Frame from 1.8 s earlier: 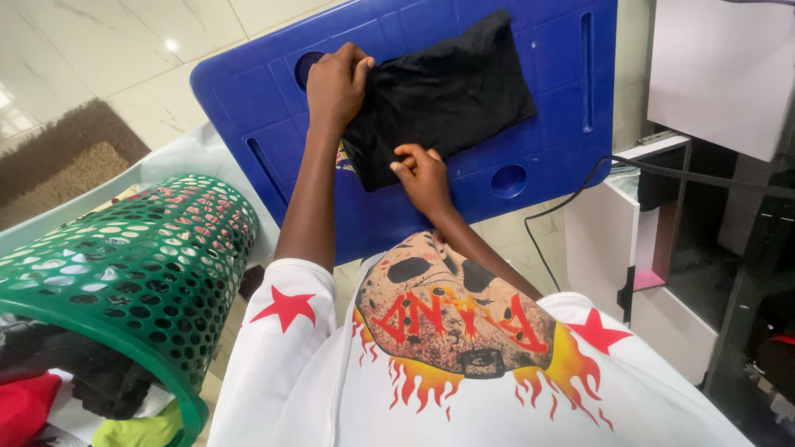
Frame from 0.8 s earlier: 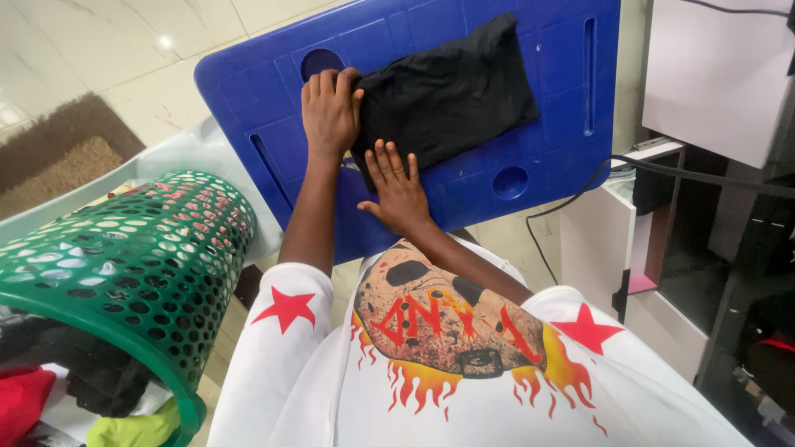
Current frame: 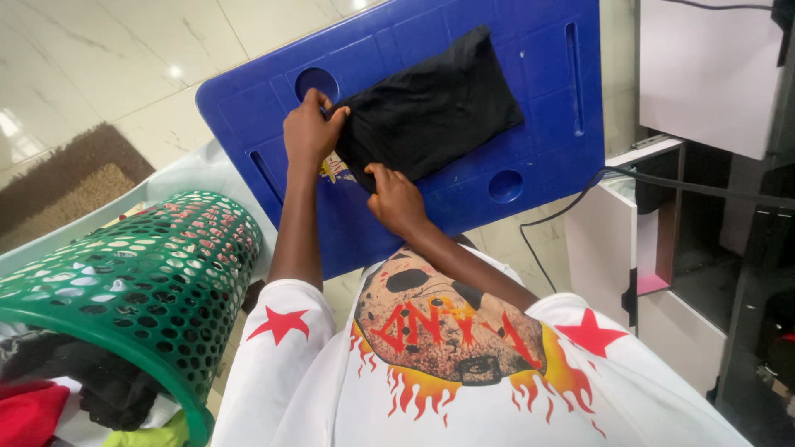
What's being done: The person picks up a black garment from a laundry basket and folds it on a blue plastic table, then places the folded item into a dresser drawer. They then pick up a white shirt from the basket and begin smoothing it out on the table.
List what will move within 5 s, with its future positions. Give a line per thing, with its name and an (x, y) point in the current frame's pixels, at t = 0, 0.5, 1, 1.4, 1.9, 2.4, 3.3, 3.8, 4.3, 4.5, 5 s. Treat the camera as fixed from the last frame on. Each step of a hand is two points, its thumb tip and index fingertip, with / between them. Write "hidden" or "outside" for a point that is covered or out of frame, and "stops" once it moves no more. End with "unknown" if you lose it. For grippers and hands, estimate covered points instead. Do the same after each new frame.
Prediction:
black garment: (429, 109) (442, 112) (444, 109) (448, 96) (437, 105) (455, 103) (450, 111) (439, 117) (426, 124) (425, 122) (421, 129)
left hand: (345, 109)/(323, 107) (403, 65)/(402, 81) (410, 89)/(393, 67) (376, 129)/(371, 113) (365, 97)/(361, 93) (423, 87)/(422, 55) (383, 125)/(412, 104) (390, 150)/(394, 132) (394, 107)/(392, 92) (395, 103)/(381, 94) (374, 97)/(362, 107)
right hand: (374, 196)/(369, 170) (443, 153)/(442, 137) (444, 154)/(453, 137) (418, 115)/(437, 88) (427, 90)/(437, 84) (394, 174)/(418, 136) (418, 180)/(422, 149) (434, 184)/(435, 158) (461, 136)/(470, 111) (459, 124)/(471, 109) (464, 110)/(481, 109)

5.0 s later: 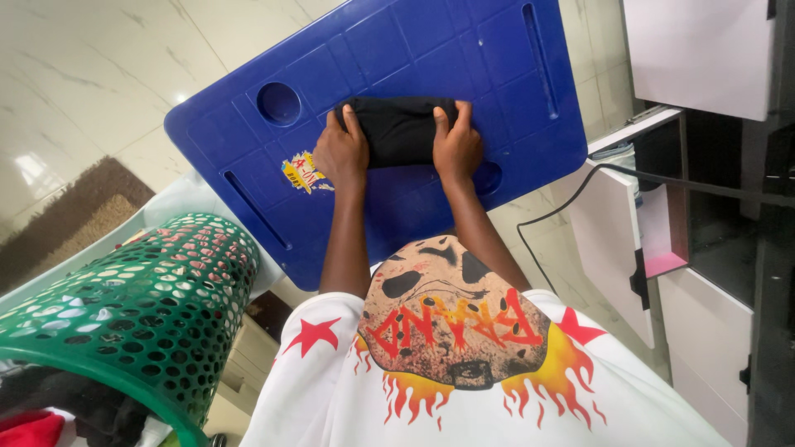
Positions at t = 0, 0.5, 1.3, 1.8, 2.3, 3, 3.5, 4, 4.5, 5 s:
black garment: (399, 132) (389, 132) (378, 139) (406, 143) (498, 196) (606, 315) (666, 343) (794, 274) outside hidden
left hand: (346, 106)/(338, 117) (345, 113)/(330, 124) (398, 163)/(393, 119) (388, 153)/(383, 130) (443, 200)/(444, 171) (533, 280)/(521, 262) (613, 279)/(604, 280) (752, 217)/(757, 182) outside unknown
right hand: (439, 107)/(457, 104) (429, 89)/(442, 93) (408, 142)/(424, 115) (497, 134)/(452, 122) (531, 221)/(566, 145) (643, 329)/(700, 274) (707, 341)/(735, 312) outside outside unknown

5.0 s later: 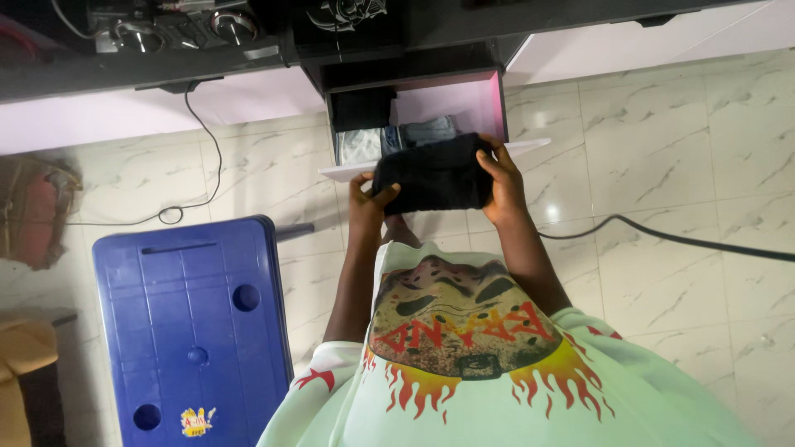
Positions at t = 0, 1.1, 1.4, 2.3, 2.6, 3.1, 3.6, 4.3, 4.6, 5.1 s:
black garment: (434, 175) (409, 100) (401, 102) (388, 146) (396, 167) (413, 290) (413, 290) (413, 290) (413, 290) hidden
left hand: (393, 184)/(376, 175) (384, 118)/(373, 106) (383, 112)/(377, 104) (383, 179)/(374, 147) (386, 183)/(386, 159) (415, 247)/(398, 211) (388, 307)/(363, 272) (347, 403)/(307, 386) (309, 429)/(268, 423) outside
right hand: (479, 155)/(480, 136) (432, 121)/(447, 98) (423, 118)/(437, 98) (412, 183)/(397, 161) (416, 205)/(404, 181) (416, 247)/(415, 222) (402, 292)/(398, 264) (366, 344)/(348, 319) (327, 359)/(308, 336) (283, 406)/(261, 391)

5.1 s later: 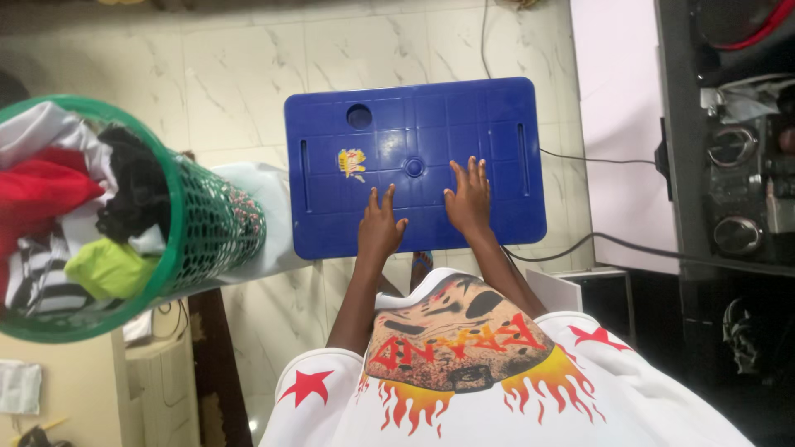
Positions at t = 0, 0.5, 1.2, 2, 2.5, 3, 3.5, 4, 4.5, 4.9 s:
white shirt with red and black trim: (50, 132) (50, 132) (50, 132) (50, 132) (127, 136) (188, 167) (223, 197) (279, 175) (409, 165) (410, 153)
left hand: (406, 221)/(390, 184) (336, 205)/(318, 168) (234, 182)/(210, 146) (35, 170)/(2, 157) (52, 192)/outside (68, 174)/outside (125, 167)/(137, 138) (239, 148)/(257, 128) (374, 155)/(379, 146) (360, 190)/(357, 162)
right hand: (447, 190)/(454, 161) (369, 172)/(375, 144) (259, 159)/(259, 128) (54, 112)/(51, 77) (70, 158)/(68, 146) (204, 191)/(200, 174) (242, 216)/(236, 200) (286, 237)/(318, 162) (401, 168)/(419, 146) (420, 134)/(440, 100)

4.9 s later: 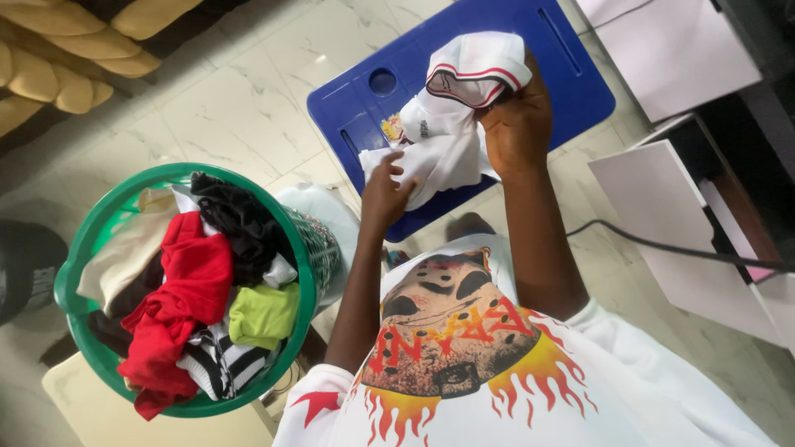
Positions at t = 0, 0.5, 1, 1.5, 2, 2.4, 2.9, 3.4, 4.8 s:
white shirt with red and black trim: (445, 122) (502, 53) (606, 23) (492, 64) (499, 84) (525, 98) outside (485, 72) (462, 69)
left hand: (416, 182)/(399, 156) (399, 137)/(408, 129) (506, 96)/(517, 86) (525, 120)/(517, 116) (462, 166)/(455, 155) (414, 185)/(403, 184) (304, 46)/(299, 46) (433, 209)/(421, 195) (412, 146)/(388, 129)
right hand: (484, 99)/(495, 54) outside outside (501, 101)/(496, 76) (548, 115)/(532, 91) outside outside (663, 44)/(659, 33) (551, 54)/(551, 25)

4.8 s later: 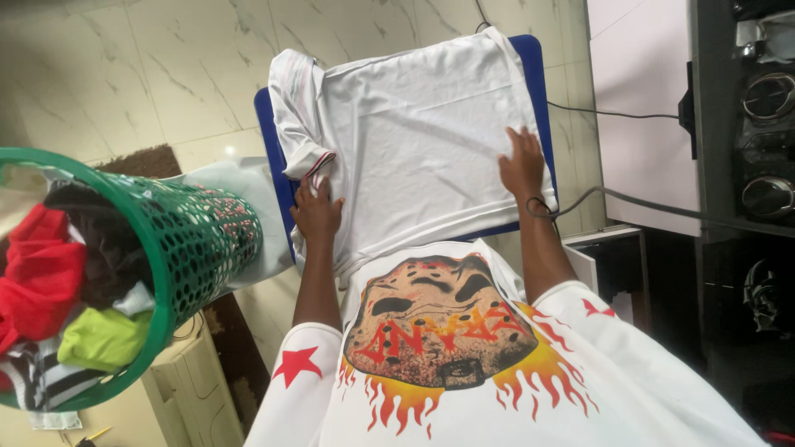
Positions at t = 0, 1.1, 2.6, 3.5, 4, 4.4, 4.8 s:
white shirt with red and black trim: (412, 143) (403, 113) (410, 139) (401, 195) (406, 203) (424, 207) (418, 203)
left hand: (341, 199)/(321, 175) (315, 85)/(308, 56) (372, 244)/(358, 226) (343, 290)/(335, 278) (249, 271)/(240, 265) (191, 260)/(192, 263) (323, 324)/(304, 303)
right hand: (504, 157)/(511, 130) (507, 18)/(505, 18) (474, 215)/(484, 194) (497, 246)/(495, 236) (579, 191)/(574, 190) (746, 173)/(771, 154) (597, 237)/(598, 235)

